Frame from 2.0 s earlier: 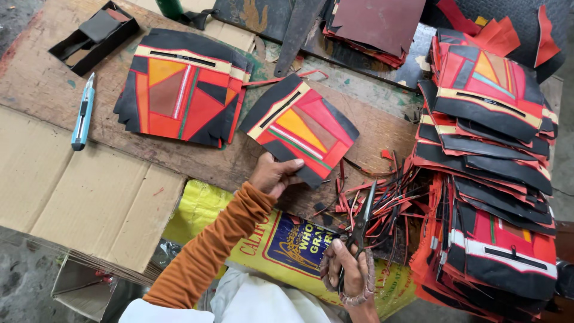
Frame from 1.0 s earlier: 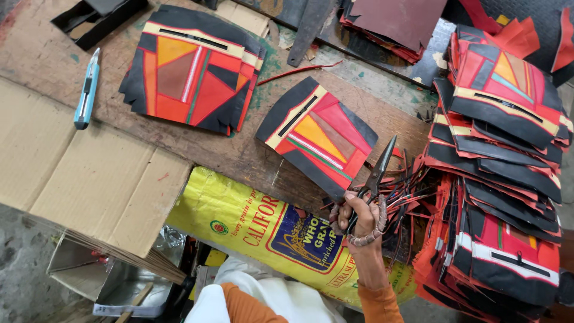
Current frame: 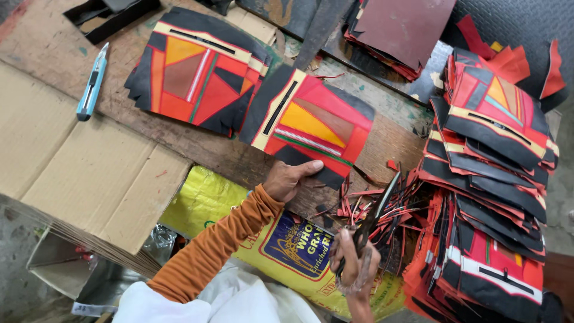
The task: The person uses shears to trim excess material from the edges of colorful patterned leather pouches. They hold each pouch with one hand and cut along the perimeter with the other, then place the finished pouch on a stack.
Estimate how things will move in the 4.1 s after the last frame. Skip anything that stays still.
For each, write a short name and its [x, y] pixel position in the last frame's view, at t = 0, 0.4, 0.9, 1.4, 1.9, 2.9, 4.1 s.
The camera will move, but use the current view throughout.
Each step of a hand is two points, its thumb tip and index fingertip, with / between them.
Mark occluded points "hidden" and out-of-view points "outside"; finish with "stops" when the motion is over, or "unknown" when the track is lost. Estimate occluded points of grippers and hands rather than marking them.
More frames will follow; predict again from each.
black metal shears: [366, 228] [349, 232] [339, 232] [336, 228] [341, 223] [344, 222] [347, 220]
left hand: [319, 167]/[321, 152] [321, 151]/[321, 134] [326, 152]/[328, 135] [328, 165]/[331, 148] [333, 167]/[333, 150] [336, 171]/[336, 154] [338, 171]/[338, 154]
right hand: [349, 233]/[341, 238] [334, 242]/[324, 242] [323, 245]/[318, 241] [321, 237]/[321, 234] [324, 234]/[324, 235] [328, 235]/[324, 236] [333, 232]/[329, 236]

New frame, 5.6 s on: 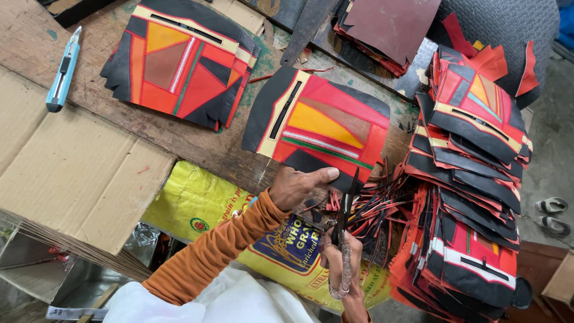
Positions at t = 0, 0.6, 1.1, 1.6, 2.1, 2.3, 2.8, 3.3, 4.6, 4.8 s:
black metal shears: [341, 224] [342, 224] [342, 225] [342, 225] [341, 227] [339, 229] [339, 230] [339, 230] [317, 232] [312, 252]
colorful patchwork leather pouch panel: [319, 126] [322, 125] [326, 124] [328, 124] [330, 124] [326, 126] [322, 123] [321, 122] [299, 127] [305, 128]
left hand: [334, 174]/[334, 162] [333, 172]/[335, 159] [335, 172]/[336, 156] [335, 171]/[336, 152] [335, 173]/[339, 150] [336, 170]/[339, 152] [331, 165]/[333, 150] [332, 164]/[333, 146] [299, 182]/[300, 172] [302, 155]/[303, 145]
right hand: [329, 242]/[325, 243] [331, 245]/[327, 246] [332, 248]/[327, 250] [331, 245]/[326, 249] [330, 246]/[326, 251] [327, 248]/[325, 253] [328, 250]/[323, 255] [328, 247]/[325, 256] [307, 245]/[305, 267] [304, 272]/[305, 286]

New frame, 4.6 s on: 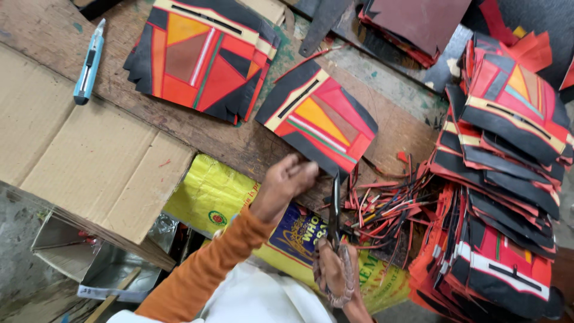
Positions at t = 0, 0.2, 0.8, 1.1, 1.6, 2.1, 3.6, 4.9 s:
black metal shears: [334, 229] [328, 248] [319, 257] [308, 248] [303, 236] stops
colorful patchwork leather pouch panel: [318, 119] [325, 121] [327, 132] [326, 135] [327, 140] [326, 141] [326, 143] [326, 147]
left hand: [318, 177]/[318, 166] [321, 149]/[322, 138] [291, 169]/[300, 144] [293, 178]/[302, 144] [295, 186]/[304, 153] [295, 186]/[305, 153] [296, 190]/[302, 169] [299, 196]/[301, 187]
right hand: [323, 241]/[321, 263] [320, 268]/[320, 282] [308, 272]/[307, 285] [299, 271]/[296, 273] [293, 247]/[292, 253] [293, 249]/[293, 255] [292, 250]/[293, 257] [299, 261]/[297, 265]

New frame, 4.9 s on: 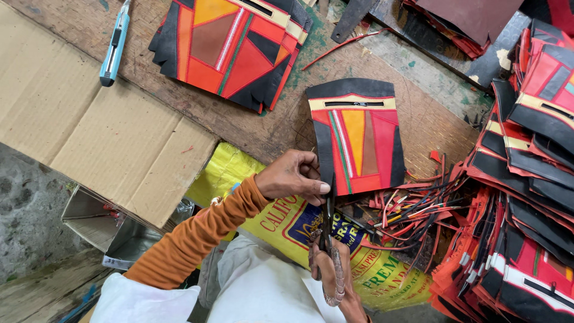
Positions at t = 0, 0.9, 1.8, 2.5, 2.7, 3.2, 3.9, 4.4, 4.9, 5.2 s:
black metal shears: [327, 228] [328, 229] [341, 223] [337, 228] [337, 227] [337, 228] [336, 230] [337, 226] [337, 235] [336, 243]
left hand: [323, 188]/[325, 178] [325, 195]/[316, 192] [337, 191]/[329, 188] [336, 198]/[328, 196] [333, 195]/[333, 194] [337, 199]/[335, 200] [335, 201]/[333, 203] [338, 200]/[336, 203] [339, 192]/[338, 193] [339, 191]/[338, 193]
right hand: [318, 253]/[316, 257] [321, 256]/[317, 258] [332, 246]/[329, 249] [328, 254]/[323, 258] [328, 255]/[323, 258] [329, 253]/[324, 257] [324, 253]/[321, 258] [325, 253]/[322, 256] [326, 258]/[322, 266] [327, 261]/[319, 269]

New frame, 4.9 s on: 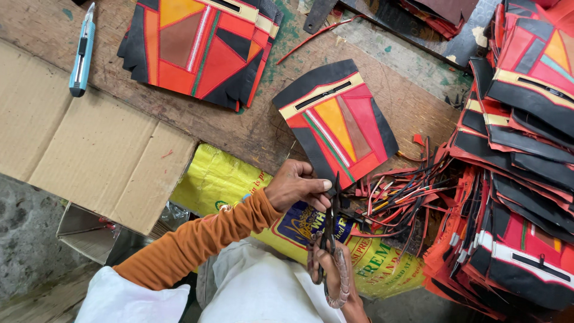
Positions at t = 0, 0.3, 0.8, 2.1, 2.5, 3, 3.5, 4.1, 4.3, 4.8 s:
black metal shears: [329, 226] [330, 234] [329, 234] [368, 190] [355, 232] [343, 222] [343, 225] [342, 226] [341, 239] [409, 202]
colorful patchwork leather pouch panel: [335, 124] [335, 123] [335, 122] [337, 130] [329, 109] [330, 114] [329, 115] [330, 115] [331, 111] [366, 95]
left hand: [327, 183]/[327, 184] [327, 182]/[327, 184] [326, 182]/[325, 183] [325, 173]/[329, 170] [341, 151]/[339, 137] [335, 160]/[338, 146] [335, 161]/[337, 147] [336, 160]/[336, 147] [330, 152]/[333, 140] [311, 126]/[311, 121]
right hand: [319, 250]/[317, 259] [322, 253]/[314, 261] [320, 247]/[313, 262] [336, 200]/[333, 204] [345, 255]/[327, 250] [330, 241]/[322, 245] [329, 239]/[329, 252] [329, 236]/[325, 254] [324, 250]/[318, 259] [399, 207]/[369, 200]

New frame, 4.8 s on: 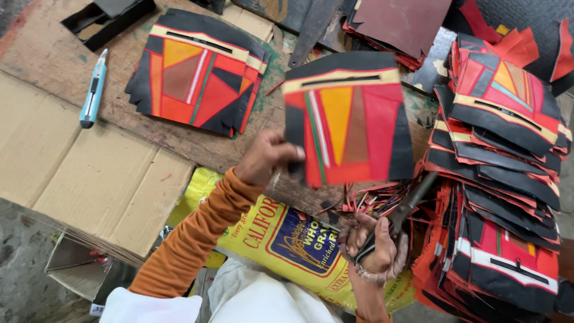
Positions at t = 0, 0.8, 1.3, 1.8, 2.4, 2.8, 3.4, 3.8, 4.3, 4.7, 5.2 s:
black metal shears: [396, 218] [347, 220] [358, 222] [371, 189] [350, 249] [346, 243] [347, 237] [348, 237] [353, 236] stops
colorful patchwork leather pouch panel: [348, 121] [307, 123] [323, 119] [319, 147] [323, 132] [330, 142] [330, 142] [329, 142] [334, 144] stops
left hand: [300, 151]/[300, 146] [260, 151]/[244, 140] [325, 148]/[317, 129] [320, 183]/[319, 156] [335, 167]/[332, 142] [348, 181]/[343, 146] [348, 180]/[343, 151] [349, 183]/[344, 154] [353, 190]/[348, 159] stops
right hand: [387, 223]/[358, 218] [338, 225]/[325, 243] [340, 229]/[329, 236] [345, 194]/[348, 206] [331, 268]/[326, 267] [332, 251]/[328, 254] [333, 247]/[331, 251] [336, 249]/[330, 251] [341, 246]/[335, 249] [340, 250]/[334, 252] [343, 257]/[338, 260]

